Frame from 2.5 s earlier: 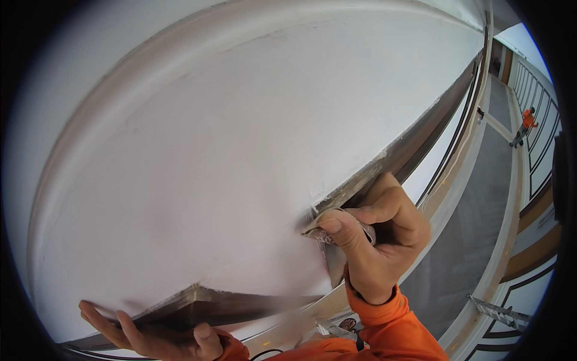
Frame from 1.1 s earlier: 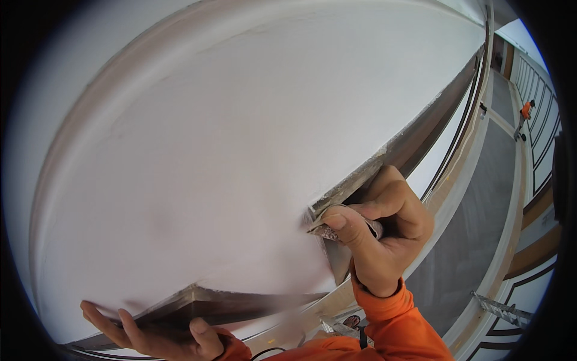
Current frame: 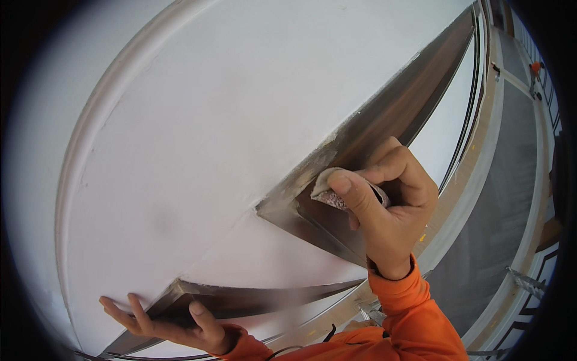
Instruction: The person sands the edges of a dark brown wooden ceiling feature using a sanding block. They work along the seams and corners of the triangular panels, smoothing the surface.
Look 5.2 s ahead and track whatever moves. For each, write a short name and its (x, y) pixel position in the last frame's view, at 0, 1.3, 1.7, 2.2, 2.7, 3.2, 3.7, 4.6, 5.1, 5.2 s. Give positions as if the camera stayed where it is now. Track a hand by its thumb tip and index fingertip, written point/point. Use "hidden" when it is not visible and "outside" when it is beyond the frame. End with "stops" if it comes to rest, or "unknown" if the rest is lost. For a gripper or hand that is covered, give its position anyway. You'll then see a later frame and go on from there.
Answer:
folded piece of sandpaper: (338, 191) (320, 248) (308, 244) (307, 244) (314, 243) (330, 250) (302, 254) (292, 250) (301, 257) (299, 260)
left hand: (192, 304)/(126, 294) (199, 340)/(163, 337) (189, 341)/(154, 331) (192, 351)/(153, 332) (191, 347)/(156, 330) (188, 341)/(162, 324) (187, 338)/(168, 322) (187, 340)/(176, 325) (184, 338)/(173, 325) (184, 338)/(171, 324)
right hand: (330, 184)/(354, 190) (322, 210)/(327, 204) (306, 205)/(305, 205) (302, 211)/(305, 211) (321, 200)/(312, 204) (318, 208)/(310, 207) (289, 223)/(296, 214) (303, 210)/(308, 211) (305, 224)/(309, 221) (304, 227)/(308, 225)

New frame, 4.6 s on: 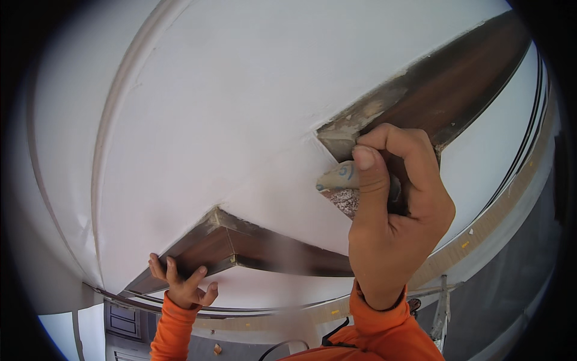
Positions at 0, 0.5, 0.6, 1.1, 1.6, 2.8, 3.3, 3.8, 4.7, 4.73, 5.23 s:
folded piece of sandpaper: (346, 187) (353, 199) (351, 203) (364, 189) (364, 184) (364, 191) (371, 193) (367, 193) (367, 190) (365, 190) (372, 194)
right hand: (363, 144)/(369, 147) (363, 165)/(368, 160) (362, 169)/(367, 164) (368, 149)/(369, 144) (368, 146)/(368, 144) (371, 153)/(375, 146) (368, 153)/(372, 145) (361, 150)/(362, 141) (365, 148)/(368, 142) stops

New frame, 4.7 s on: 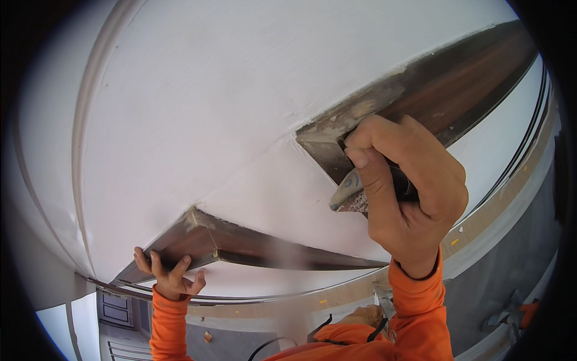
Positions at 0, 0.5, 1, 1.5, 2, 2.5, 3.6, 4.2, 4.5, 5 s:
folded piece of sandpaper: (355, 192) (363, 197) (353, 195) (373, 206) (362, 202) (360, 204) (363, 184) (365, 178) (367, 173) (366, 172)
right hand: (358, 147)/(362, 141) (359, 150)/(361, 140) (363, 151)/(363, 148) (369, 159)/(386, 148) (357, 154)/(358, 139) (353, 156)/(357, 138) (356, 130)/(365, 125) (350, 130)/(352, 129) (355, 124)/(354, 131) (360, 127)/(357, 130)

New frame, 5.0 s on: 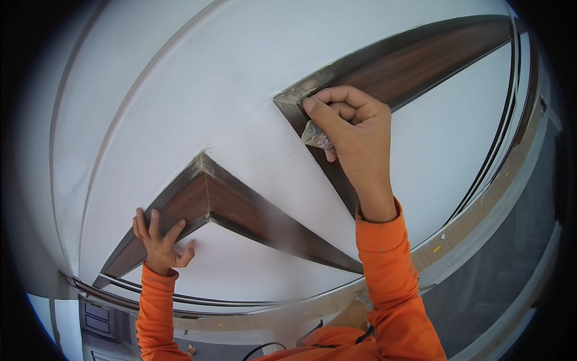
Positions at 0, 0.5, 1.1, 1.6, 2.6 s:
folded piece of sandpaper: (318, 135) (307, 136) (309, 144) (324, 134) (324, 135)
left hand: (189, 240)/(181, 221) (187, 242)/(180, 225) (186, 245)/(178, 227) (186, 251)/(179, 231) (186, 253)/(179, 233)
right hand: (311, 104)/(311, 108) (309, 105)/(313, 106) (308, 106)/(316, 99) stops

